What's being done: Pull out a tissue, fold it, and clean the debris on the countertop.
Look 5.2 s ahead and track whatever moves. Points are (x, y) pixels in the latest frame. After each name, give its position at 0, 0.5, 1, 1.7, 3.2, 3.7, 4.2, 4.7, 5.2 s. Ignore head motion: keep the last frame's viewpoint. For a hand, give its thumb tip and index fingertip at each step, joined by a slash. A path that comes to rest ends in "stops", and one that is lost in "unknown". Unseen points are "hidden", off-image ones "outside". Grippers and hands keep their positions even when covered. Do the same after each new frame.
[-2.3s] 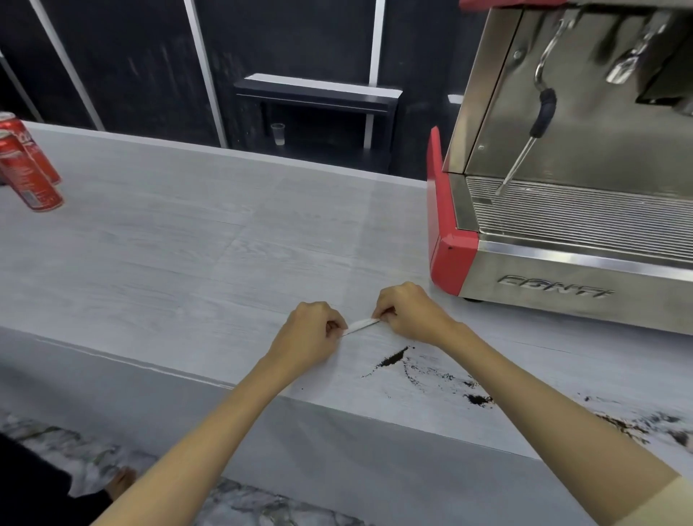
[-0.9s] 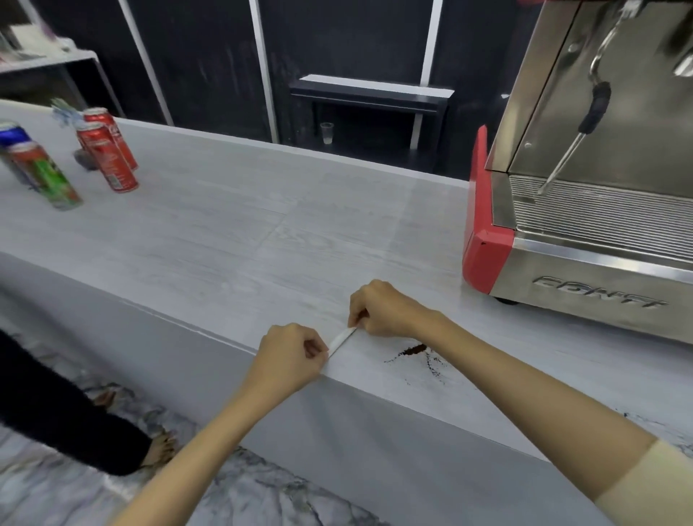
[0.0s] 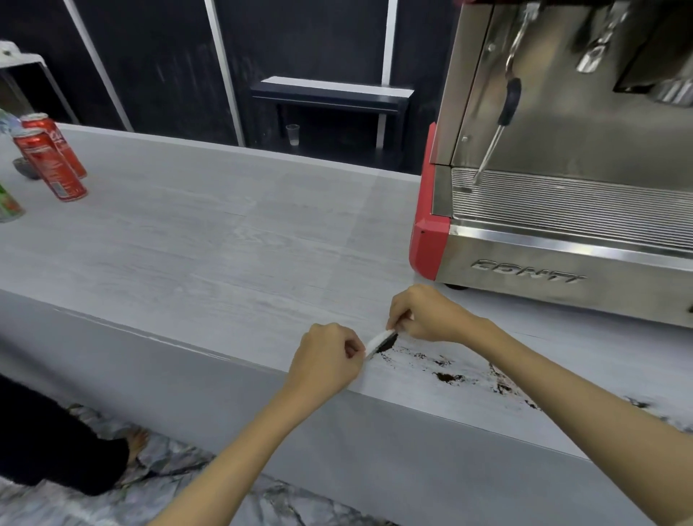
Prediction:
folded white tissue: (378, 342) (334, 302) (385, 332) (365, 336) (432, 356) (467, 366) (498, 374) (537, 381) (565, 390)
left hand: (358, 347)/(365, 350) (308, 299)/(316, 300) (360, 326)/(369, 330) (342, 342)/(350, 343) (414, 368)/(420, 373) (451, 381)/(457, 384) (486, 389)/(491, 392) (525, 398)/(527, 400) (556, 407)/(559, 409)
right hand: (402, 321)/(389, 328) (365, 294)/(351, 299) (413, 323)/(401, 326) (392, 317)/(379, 323) (453, 334)/(438, 341) (485, 342)/(470, 349) (515, 347)/(499, 355) (554, 354)/(535, 364) (583, 362)/(561, 369)

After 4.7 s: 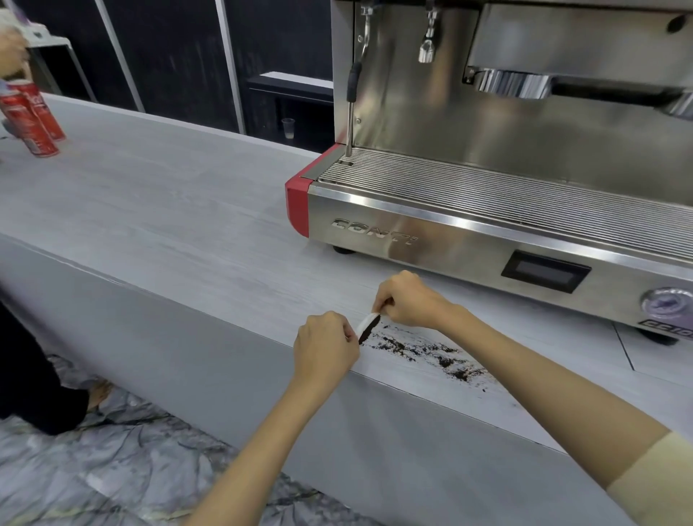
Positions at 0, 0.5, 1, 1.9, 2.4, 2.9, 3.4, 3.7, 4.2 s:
folded white tissue: (367, 323) (388, 332) (399, 335) (405, 338) (451, 351) (493, 365) (523, 379) (539, 386) (562, 394)
left hand: (348, 332)/(352, 336) (369, 340)/(375, 344) (380, 344)/(386, 347) (389, 349)/(394, 353) (439, 366)/(443, 368) (481, 379)/(483, 380) (512, 394)/(513, 393) (527, 401)/(529, 403) (553, 411)/(556, 415)
right hand: (389, 303)/(375, 312) (412, 312)/(396, 318) (422, 315)/(407, 322) (426, 316)/(411, 323) (471, 330)/(455, 337) (510, 340)/(492, 348) (541, 353)/(522, 361) (557, 360)/(536, 367) (582, 369)/(559, 377)

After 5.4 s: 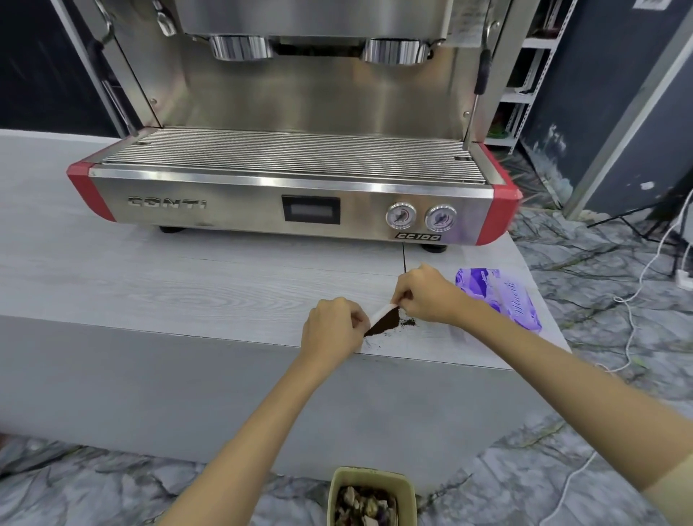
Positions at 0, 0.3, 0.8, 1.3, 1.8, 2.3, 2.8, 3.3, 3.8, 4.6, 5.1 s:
folded white tissue: (380, 314) (388, 317) (387, 324) (382, 328) (382, 334) (382, 339) (382, 350) (385, 382) (382, 369) (332, 312) (305, 293)
left hand: (361, 320)/(368, 325) (368, 321)/(374, 325) (369, 325)/(373, 323) (361, 327)/(366, 324) (355, 331)/(361, 330) (349, 329)/(360, 332) (342, 338)/(359, 340) (348, 366)/(358, 373) (347, 362)/(355, 365) (308, 314)/(314, 313) (279, 297)/(286, 298)
right hand: (406, 298)/(393, 306) (418, 306)/(404, 313) (423, 315)/(410, 320) (417, 325)/(411, 320) (418, 333)/(406, 332) (418, 340)/(407, 336) (424, 348)/(408, 347) (433, 377)/(412, 380) (407, 374)/(406, 364) (365, 307)/(359, 305) (331, 283)/(324, 281)

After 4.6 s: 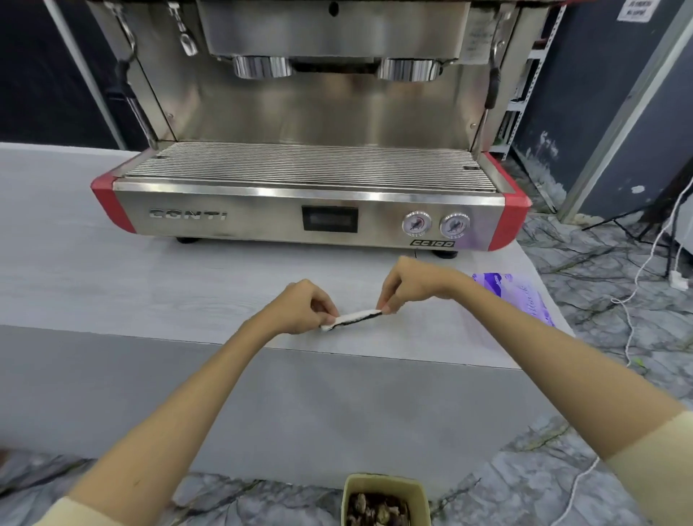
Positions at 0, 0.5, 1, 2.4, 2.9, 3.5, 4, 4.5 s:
folded white tissue: (354, 317) (325, 299) (325, 302) (329, 305) (352, 317) (400, 330) (414, 338) (414, 352)
left hand: (331, 319)/(337, 319) (300, 304)/(307, 304) (304, 309)/(311, 308) (302, 313)/(313, 313) (318, 320)/(334, 325) (366, 328)/(381, 333) (379, 333)/(392, 337) (379, 341)/(392, 348)
right hand: (387, 312)/(380, 310) (350, 289)/(343, 287) (350, 289)/(343, 293) (357, 288)/(345, 296) (381, 301)/(369, 308) (432, 318)/(419, 324) (452, 330)/(435, 336) (460, 349)/(441, 351)

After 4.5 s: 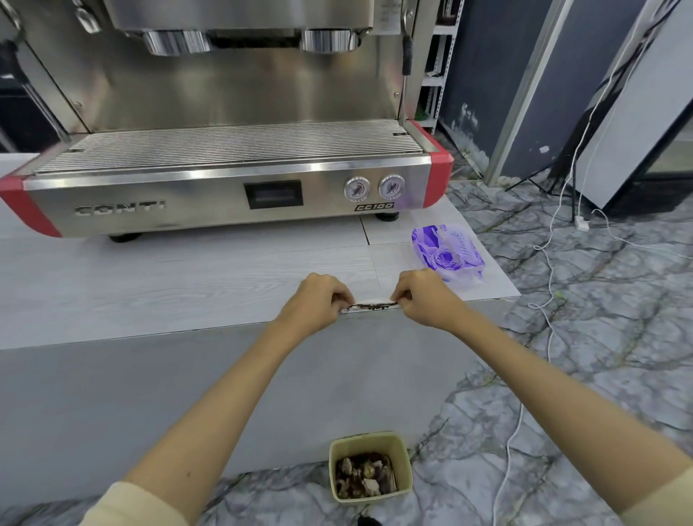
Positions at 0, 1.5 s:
folded white tissue: (371, 305) (377, 398)
left hand: (339, 301)/(351, 304) (345, 390)/(356, 393)
right hand: (410, 294)/(395, 300) (407, 389)/(399, 390)

